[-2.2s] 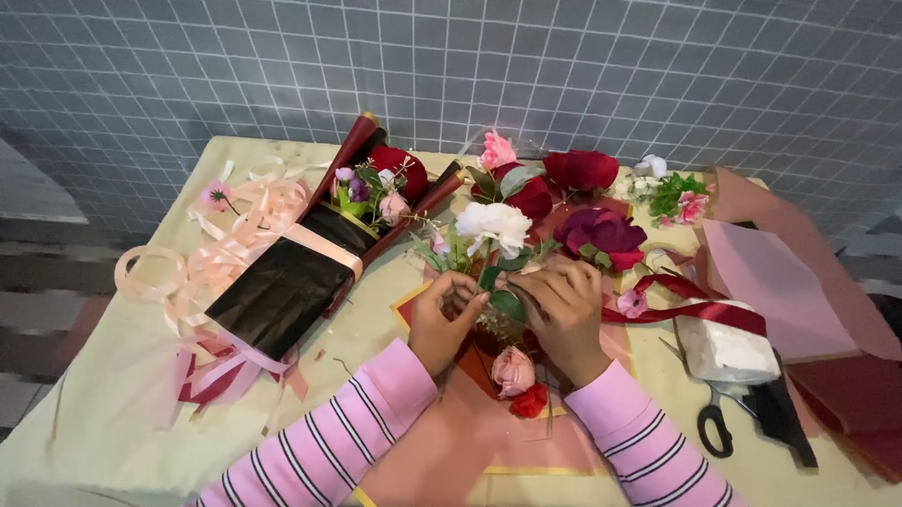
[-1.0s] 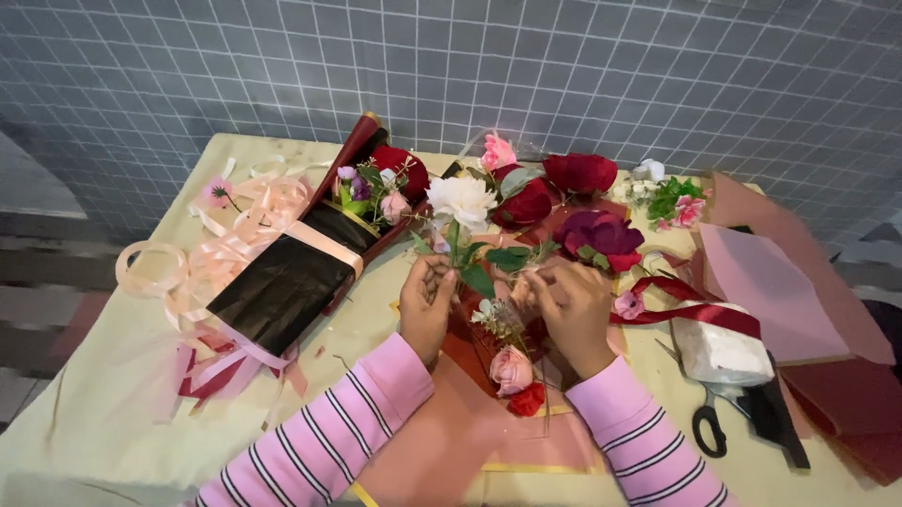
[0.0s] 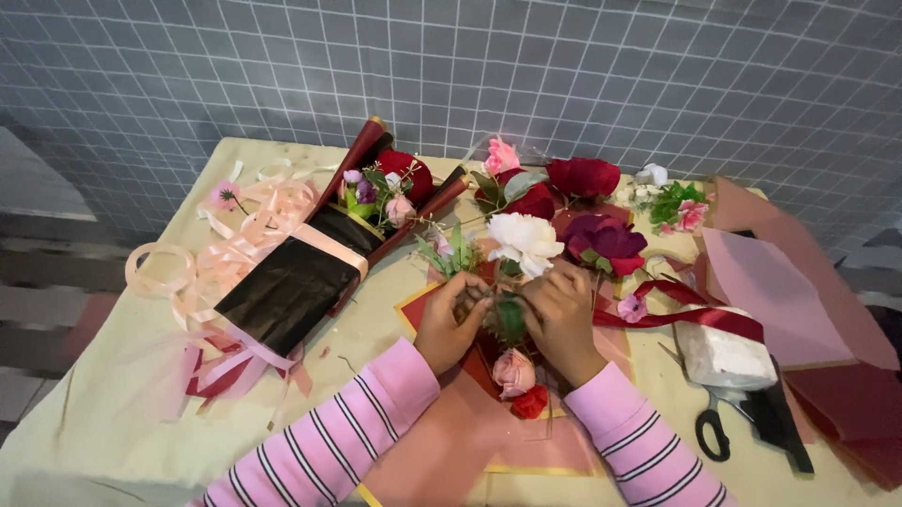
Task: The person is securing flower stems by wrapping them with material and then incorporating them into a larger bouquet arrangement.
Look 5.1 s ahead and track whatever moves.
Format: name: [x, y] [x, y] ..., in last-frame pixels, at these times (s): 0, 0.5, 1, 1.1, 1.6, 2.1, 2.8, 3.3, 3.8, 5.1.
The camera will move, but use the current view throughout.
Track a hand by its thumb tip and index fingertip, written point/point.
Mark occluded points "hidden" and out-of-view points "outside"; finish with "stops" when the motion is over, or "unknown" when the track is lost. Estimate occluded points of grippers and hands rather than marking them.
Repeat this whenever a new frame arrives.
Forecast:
white rose with long leafy stem: [523, 242] [501, 228] [519, 244] [524, 247] [530, 252] [507, 236] [512, 243] [514, 244] [487, 231] [514, 261]
left hand: [486, 300]/[487, 295] [481, 292]/[480, 290] [492, 308]/[487, 298] [494, 310]/[489, 300] [499, 313]/[494, 305] [494, 305]/[490, 297] [499, 313]/[489, 302] [496, 313]/[489, 302] [488, 301]/[479, 294] [503, 315]/[503, 332]
right hand: [515, 294]/[521, 294] [525, 285]/[534, 293] [506, 296]/[524, 295] [509, 297]/[515, 294] [511, 288]/[513, 289] [515, 276]/[517, 274] [525, 288]/[520, 290] [521, 280]/[521, 268] [576, 261]/[553, 265] [544, 275]/[541, 267]

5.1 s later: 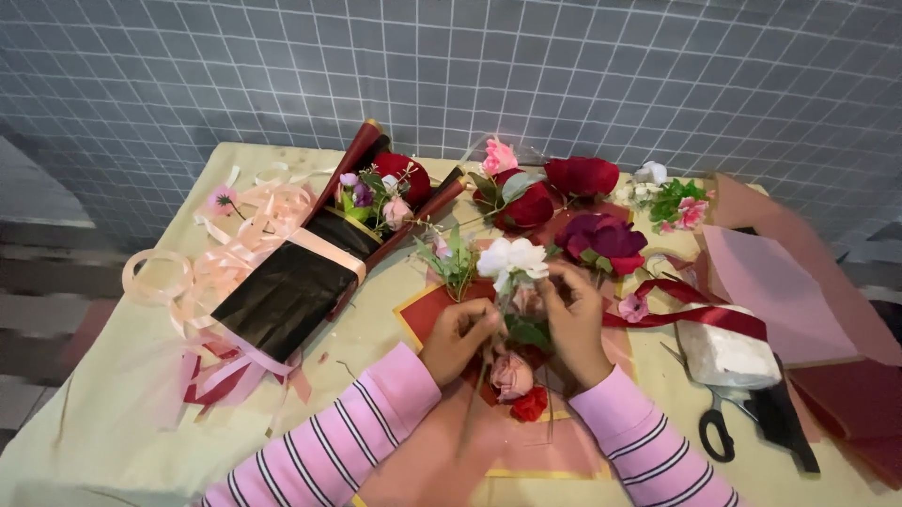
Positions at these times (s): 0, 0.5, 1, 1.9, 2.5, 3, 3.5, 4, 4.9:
white rose with long leafy stem: [512, 262] [494, 283] [503, 290] [483, 301] [495, 299] [489, 298] [478, 288] [499, 301] [441, 277]
sprig of tiny white blossoms: [495, 324] [495, 324] hidden hidden hidden hidden hidden hidden [479, 336]
left hand: [502, 317]/[502, 333] [480, 297]/[470, 289] [484, 292]/[482, 302] [469, 286]/[470, 300] [498, 307]/[485, 294] [465, 280]/[467, 281] [455, 273]/[457, 273] [476, 292]/[478, 293] [410, 301]/[405, 279]
right hand: [542, 276]/[539, 267] [506, 293]/[511, 300] [516, 271]/[516, 294] [493, 309]/[497, 292] [502, 300]/[512, 308] [518, 283]/[521, 293] [500, 302]/[505, 283] [522, 279]/[516, 291] [487, 400]/[477, 327]

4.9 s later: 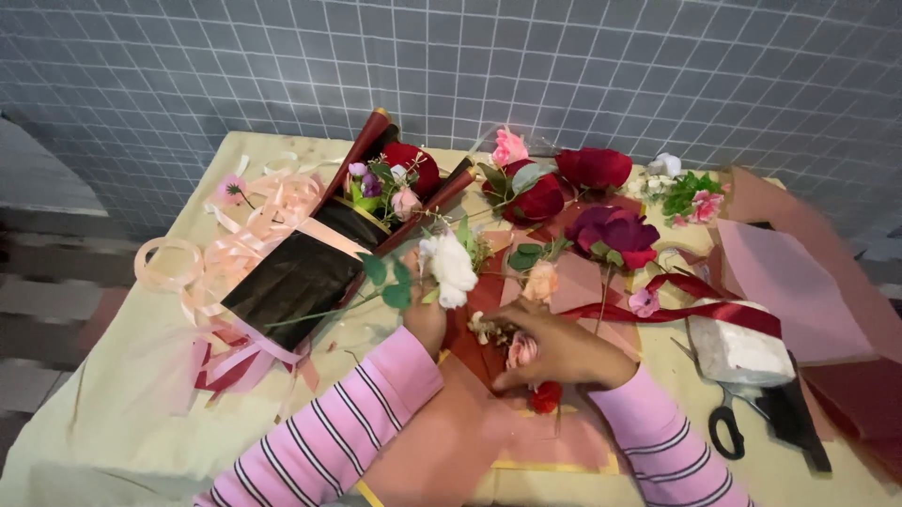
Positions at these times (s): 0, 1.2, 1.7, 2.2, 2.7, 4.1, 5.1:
white rose with long leafy stem: [448, 269] [498, 281] [502, 299] [505, 308] [515, 329] [510, 305] [504, 300]
sprig of tiny white blossoms: [486, 328] [531, 227] stops
left hand: [417, 293]/[412, 271] [475, 287]/[470, 271] [501, 305]/[494, 285] [508, 306]/[502, 293] [479, 283]/[493, 321] [509, 315]/[496, 285] [498, 293]/[488, 279]
right hand: [493, 392]/[484, 320] [543, 274]/[527, 262] [508, 298]/[520, 299] [523, 284]/[529, 303] [532, 297]/[517, 290] [515, 288]/[504, 304] [531, 278]/[519, 293]

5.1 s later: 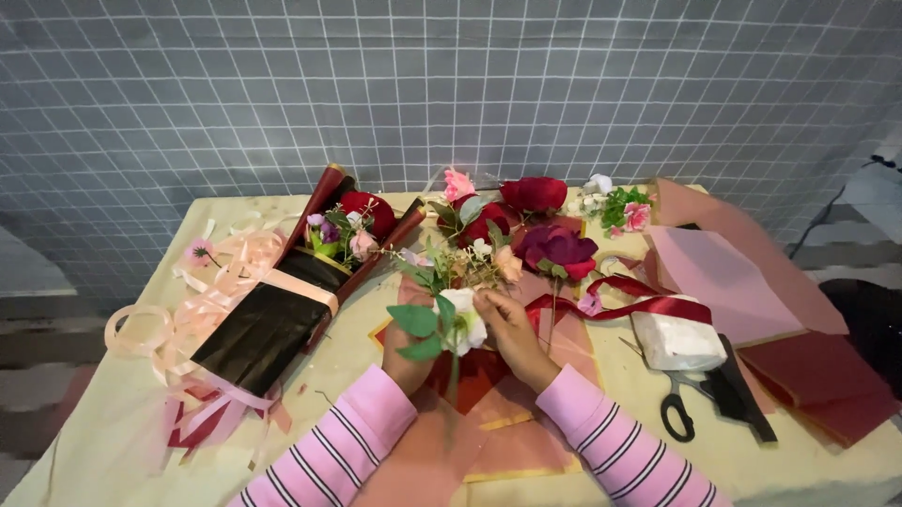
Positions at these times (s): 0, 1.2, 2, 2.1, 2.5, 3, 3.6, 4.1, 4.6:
white rose with long leafy stem: [459, 321] [447, 329] [466, 335] [465, 334] [442, 312] [448, 311] [454, 314] [455, 316] [463, 322]
left hand: [453, 315]/[444, 303] [437, 306]/[441, 315] [456, 328]/[449, 319] [454, 326]/[447, 322] [437, 301]/[438, 320] [470, 328]/[440, 308] [455, 316]/[449, 310] [453, 310]/[451, 312] [448, 316]/[448, 325]
right hand: [481, 297]/[471, 313] [441, 337]/[442, 319] [485, 300]/[477, 323] [481, 301]/[473, 325] [457, 320]/[457, 296] [462, 313]/[455, 312] [460, 318]/[461, 303] [459, 311]/[462, 319] [487, 294]/[473, 321]

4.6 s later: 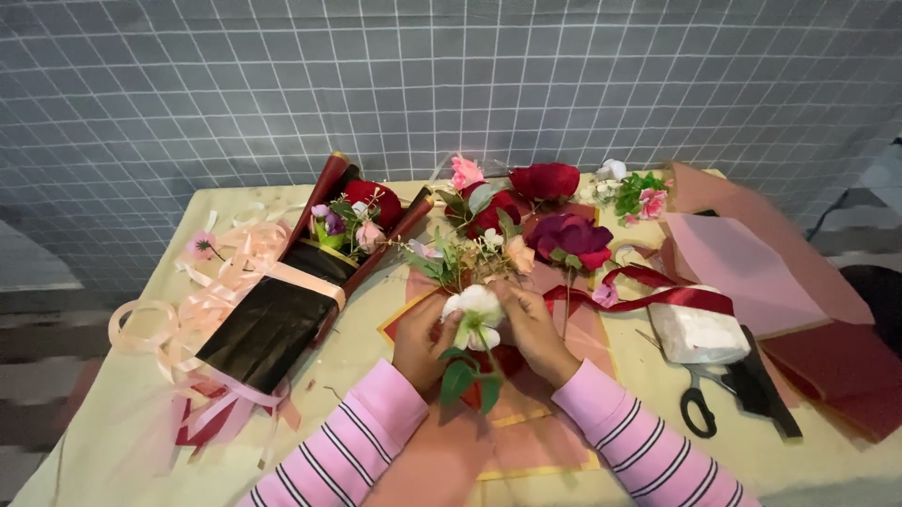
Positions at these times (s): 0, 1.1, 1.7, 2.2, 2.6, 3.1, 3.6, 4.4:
white rose with long leafy stem: [474, 317] [471, 317] [474, 315] [467, 304] [468, 306] [475, 317] [471, 336] [460, 310]
left hand: [458, 311]/[458, 320] [447, 301]/[436, 296] [472, 320]/[468, 320] [458, 306]/[458, 302] [453, 301]/[457, 299] [464, 316]/[457, 285] [487, 330]/[466, 329] [457, 305]/[451, 316]
right hand: [498, 287]/[484, 315] [489, 283]/[482, 311] [494, 286]/[485, 304] [478, 307]/[474, 283] [475, 311]/[477, 278] [483, 290]/[479, 289] [473, 305]/[467, 313] [465, 317]/[463, 292]

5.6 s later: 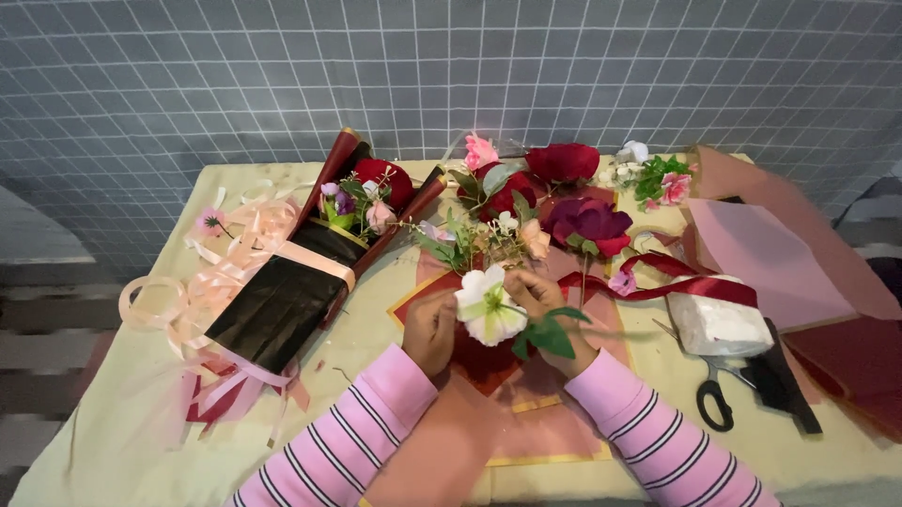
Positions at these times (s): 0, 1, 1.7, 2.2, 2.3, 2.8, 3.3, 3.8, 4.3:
white rose with long leafy stem: [490, 306] [491, 324] [473, 284] [476, 288] [479, 288] [488, 288] [495, 291] stops
left hand: [451, 294]/[454, 325] [496, 320]/[485, 319] [460, 288]/[462, 271] [458, 296]/[461, 273] [466, 302]/[466, 273] [473, 306]/[478, 281] [476, 306]/[488, 287] [475, 344]/[486, 294] [506, 333]/[509, 268]
right hand: [504, 276]/[496, 286] [484, 295]/[487, 296] [487, 292]/[483, 261] [480, 307]/[478, 259] [481, 302]/[478, 263] [492, 279]/[493, 285] [509, 257]/[502, 287] [513, 262]/[505, 282] [512, 268]/[505, 276]

